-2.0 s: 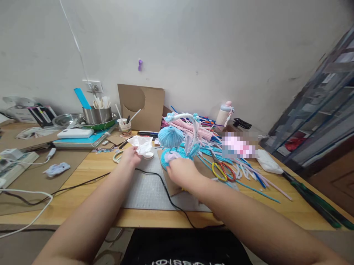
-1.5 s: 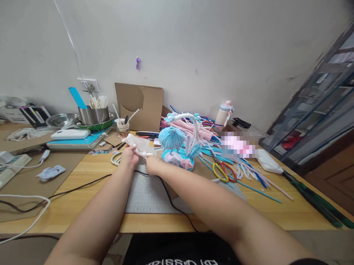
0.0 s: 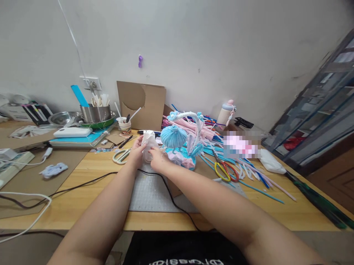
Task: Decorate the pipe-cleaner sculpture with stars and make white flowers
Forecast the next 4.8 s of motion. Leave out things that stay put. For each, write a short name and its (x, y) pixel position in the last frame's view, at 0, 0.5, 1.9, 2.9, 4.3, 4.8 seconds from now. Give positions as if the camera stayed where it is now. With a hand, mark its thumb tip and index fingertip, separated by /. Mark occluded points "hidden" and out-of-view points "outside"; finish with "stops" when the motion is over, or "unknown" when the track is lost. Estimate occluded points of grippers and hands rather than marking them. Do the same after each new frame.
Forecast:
white paper tissue: (148, 144) (144, 143) hidden (127, 140) stops
small round white bead dish: hidden (149, 157) (149, 157) (151, 164) (161, 174) (162, 176)
right hand: (152, 161)/(147, 154) (153, 156)/(149, 146) (162, 182)/(151, 165) (227, 185)/(220, 184) (209, 190)/(207, 189) (207, 189)/(207, 192)

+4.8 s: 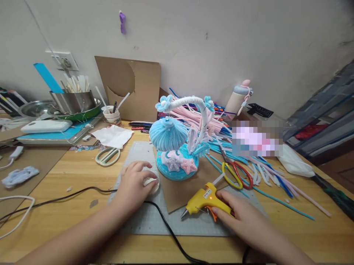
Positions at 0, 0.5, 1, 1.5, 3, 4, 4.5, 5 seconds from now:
yellow hot glue gun: (206, 199) (206, 199) (207, 200) (249, 191) (229, 186) (250, 234) (248, 229) (247, 237)
left hand: (156, 180)/(157, 180) (158, 179)/(159, 180) (158, 181)/(160, 183) (163, 185)/(166, 188) (179, 188)/(180, 190) (190, 216)/(188, 217) (189, 213)/(184, 207) (189, 217)/(186, 212)
right hand: (212, 206)/(212, 208) (213, 206)/(212, 207) (213, 206)/(213, 206) (241, 200)/(236, 199) (216, 192)/(211, 182) (254, 247)/(228, 236) (250, 236)/(226, 235) (247, 250)/(225, 238)

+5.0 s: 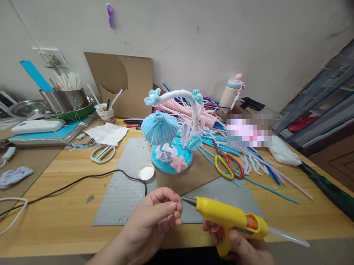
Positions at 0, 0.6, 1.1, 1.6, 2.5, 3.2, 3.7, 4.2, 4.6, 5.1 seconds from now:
yellow hot glue gun: (230, 219) (232, 227) (232, 227) (232, 227) (232, 226) (234, 226) (234, 196) (234, 189) stops
small pearl bead: (176, 204) (175, 205) (176, 207) (177, 207) (177, 207) (177, 204) (172, 185) hidden hidden hidden
left hand: (178, 204)/(175, 201) (177, 204)/(174, 203) (178, 206)/(174, 205) (179, 207)/(175, 206) (179, 207)/(175, 206) (178, 204)/(174, 203) (171, 184)/(172, 185) (180, 166)/(186, 166) (177, 164)/(185, 165) (179, 164)/(185, 165)
right hand: (230, 230)/(213, 223) (234, 249)/(213, 238) (232, 243)/(214, 238) unknown

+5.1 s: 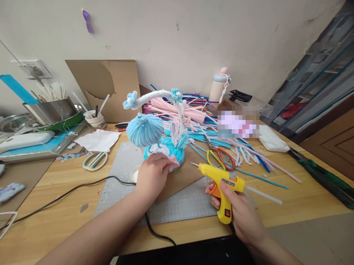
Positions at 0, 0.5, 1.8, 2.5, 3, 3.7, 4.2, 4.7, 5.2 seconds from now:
yellow hot glue gun: (222, 183) (223, 183) (191, 179) (191, 179) (191, 179) (191, 179) (191, 179) (197, 180) (245, 185)
pink pipe-cleaner star: (173, 162) (173, 162) (185, 209) (184, 199) (182, 200) (181, 200) (180, 207) (167, 189) (172, 190)
left hand: (169, 164)/(176, 164) (170, 164)/(174, 164) (173, 219)/(182, 196) (168, 206)/(172, 206) (166, 206)/(170, 212) (168, 207)/(171, 208) (178, 227)/(177, 184) (164, 199)/(167, 177) (170, 199)/(170, 180)
right hand: (219, 181)/(210, 187) (219, 180)/(210, 187) (191, 210)/(185, 210) (185, 208)/(184, 211) (184, 209)/(184, 215) (185, 207)/(184, 211) (187, 198)/(181, 205) (204, 193)/(209, 192) (246, 199)/(236, 184)

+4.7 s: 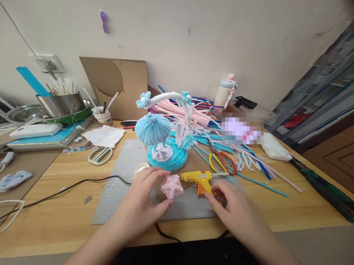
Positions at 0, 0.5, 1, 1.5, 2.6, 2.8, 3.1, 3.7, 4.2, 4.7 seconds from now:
yellow hot glue gun: (200, 180) (247, 188) (247, 189) (230, 195) (215, 185) (213, 199) (214, 205) (212, 211) (211, 210) (210, 209)
small pearl bead: hidden hidden hidden hidden (158, 197) (164, 201) (168, 206) stops
left hand: (168, 196)/(172, 175) (173, 197)/(173, 179) (135, 173)/(136, 169) (146, 170)/(150, 171) (160, 197)/(157, 196) (166, 202)/(164, 201) (170, 207)/(168, 207) (169, 208)/(165, 207) stops
right hand: (206, 193)/(210, 193) (247, 202)/(237, 187) (250, 188)/(238, 198) (234, 195)/(218, 203) (219, 196)/(205, 201) (218, 208)/(202, 212) (220, 218)/(201, 218) (219, 227)/(207, 236) stops

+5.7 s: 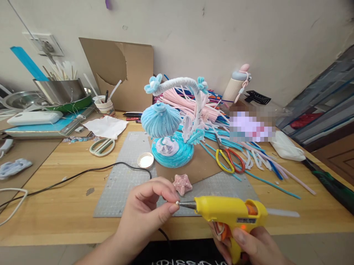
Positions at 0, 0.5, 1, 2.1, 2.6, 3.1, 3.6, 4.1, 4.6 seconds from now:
yellow hot glue gun: (230, 214) (230, 209) (230, 179) (220, 171) stops
pink pipe-cleaner star: (182, 184) (182, 184) (182, 184) (177, 192) (192, 187) (192, 189) stops
small pearl bead: (178, 203) (173, 202) (165, 186) (168, 192) (175, 198) (181, 198) stops
left hand: (179, 205)/(176, 203) (174, 204)/(170, 202) (165, 187)/(163, 187) (166, 195)/(165, 195) (172, 199)/(173, 201) (177, 199)/(179, 200) (175, 198)/(178, 199) stops
right hand: (232, 229)/(217, 236) (230, 221)/(216, 228) (229, 186)/(222, 188) (182, 200)/(176, 183) (201, 185)/(201, 179) (202, 191)/(206, 183) (200, 194)/(205, 185) (200, 197)/(205, 189) (198, 201)/(201, 191)

